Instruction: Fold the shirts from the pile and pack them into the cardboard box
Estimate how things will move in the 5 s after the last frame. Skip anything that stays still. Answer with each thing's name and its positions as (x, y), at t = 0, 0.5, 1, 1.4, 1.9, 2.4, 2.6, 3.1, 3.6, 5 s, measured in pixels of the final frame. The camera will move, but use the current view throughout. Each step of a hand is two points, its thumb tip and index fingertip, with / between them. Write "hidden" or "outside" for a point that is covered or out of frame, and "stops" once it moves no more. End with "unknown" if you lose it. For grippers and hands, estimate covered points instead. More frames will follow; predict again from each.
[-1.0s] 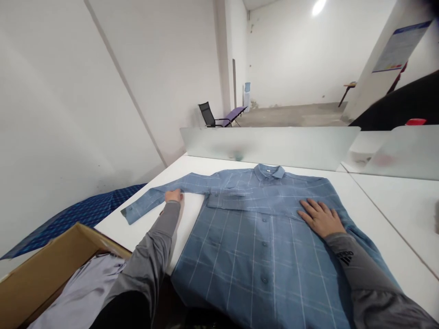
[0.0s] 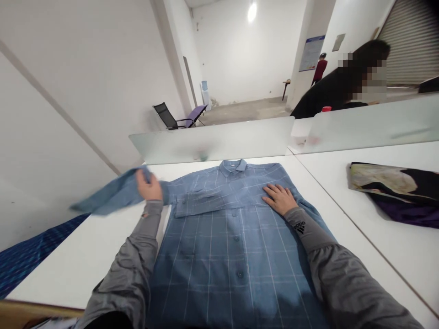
blue checked shirt: (235, 228) (236, 229) (235, 227) (235, 229) (235, 231) (237, 225) (236, 224) (234, 234) (238, 256) (242, 253)
left hand: (162, 173)/(161, 168) (199, 204)/(209, 199) (181, 202)/(182, 200) (176, 204)/(181, 201) (182, 193)/(186, 193) (205, 190)/(202, 182) (205, 187)/(202, 180) (213, 281)/(214, 255) outside (137, 255)/(139, 252)
right hand: (264, 196)/(263, 188) (276, 185)/(277, 177) (264, 180)/(258, 180) (283, 193)/(279, 193) (277, 185)/(274, 183) (255, 188)/(256, 180) (254, 184)/(257, 176) (275, 249)/(269, 230) outside (385, 217)/(381, 220)

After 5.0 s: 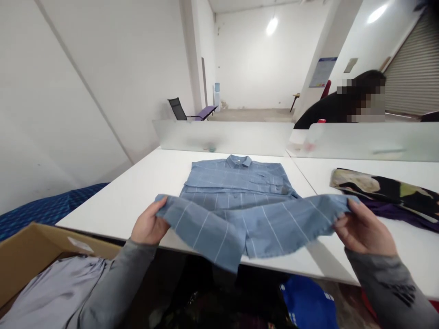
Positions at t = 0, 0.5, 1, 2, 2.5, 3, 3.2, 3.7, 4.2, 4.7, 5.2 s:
blue checked shirt: (241, 203) (238, 184) (241, 190) (237, 217) (235, 220) (234, 224) (232, 225) (236, 222) (237, 222) (240, 222) (246, 215)
left hand: (168, 198)/(169, 197) (198, 179)/(196, 177) (198, 203)/(206, 199) (207, 179)/(207, 182) (205, 183)/(197, 186) (202, 182)/(195, 186) (201, 183)/(195, 186) (221, 185)/(223, 183) (211, 189)/(210, 182) (217, 189)/(215, 180) (245, 228)/(246, 210)
right hand: (337, 190)/(336, 193) (285, 180)/(286, 180) (293, 217)/(278, 205) (250, 181)/(251, 183) (254, 180)/(260, 185) (252, 182)/(255, 185) (254, 183)/(258, 185) (258, 191)/(258, 184) (265, 194)/(264, 186) (302, 208)/(303, 213) (274, 192)/(271, 185)

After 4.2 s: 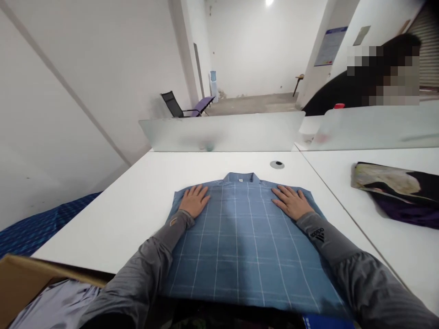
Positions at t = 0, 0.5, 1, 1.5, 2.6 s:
blue checked shirt: (241, 236) (245, 238) (252, 239) (198, 234) (207, 235)
left hand: (209, 198)/(208, 188) (216, 198)/(213, 186) (251, 253)/(251, 227) (180, 271)/(201, 278) (160, 287)/(172, 273)
right hand: (273, 200)/(271, 190) (321, 221)/(322, 225) (288, 210)/(282, 197) (176, 218)/(175, 212) unknown

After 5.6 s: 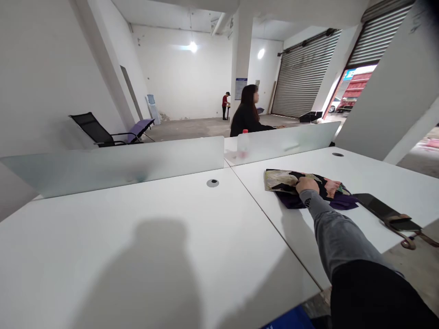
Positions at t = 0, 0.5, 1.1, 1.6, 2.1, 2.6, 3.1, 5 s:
black floral shirt: (302, 185) (218, 227) (192, 250) (157, 269) (186, 309) (182, 295) (201, 277) hidden
right hand: (299, 182)/(298, 183) (169, 284)/(163, 285) (215, 259)/(212, 253) (245, 228)/(243, 228) (277, 220)/(278, 221) (187, 285)/(181, 283) unknown

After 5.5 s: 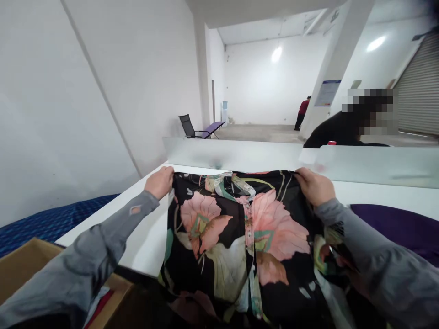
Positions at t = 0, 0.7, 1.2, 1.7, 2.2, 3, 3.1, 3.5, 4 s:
black floral shirt: (248, 239) (238, 236) (238, 230) (240, 241) (242, 238) (244, 240) (245, 244) (244, 238) (246, 240)
left hand: (173, 174)/(175, 176) (215, 219)/(217, 209) (214, 236)/(209, 237) (229, 276)/(226, 279) (210, 287)/(211, 266) (250, 312)/(249, 291) (247, 302)/(251, 283) (248, 265)/(250, 241) (246, 272)/(248, 248)
right hand: (294, 174)/(293, 174) (270, 215)/(269, 205) (281, 218)/(280, 208) (283, 218)/(282, 211) (284, 217)/(282, 211) (287, 216)/(285, 210) (287, 216)/(285, 209) (288, 217)/(285, 210) (307, 215)/(305, 211)

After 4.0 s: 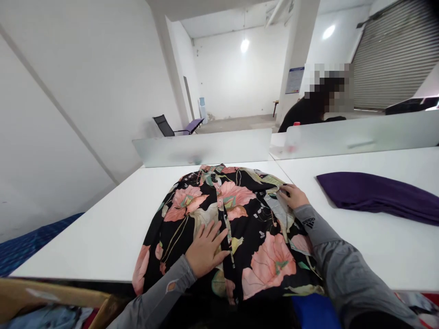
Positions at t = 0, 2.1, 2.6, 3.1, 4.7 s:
black floral shirt: (225, 224) (243, 221) (226, 224) (222, 220) (225, 219)
left hand: (227, 253)/(228, 231) (260, 138)/(262, 136) (214, 167)/(210, 168) (220, 182)/(217, 180) (245, 173)/(243, 172)
right hand: (280, 191)/(278, 187) (319, 287)/(313, 272) (276, 240)/(275, 244) (243, 204)/(243, 192) (242, 204)/(242, 194)

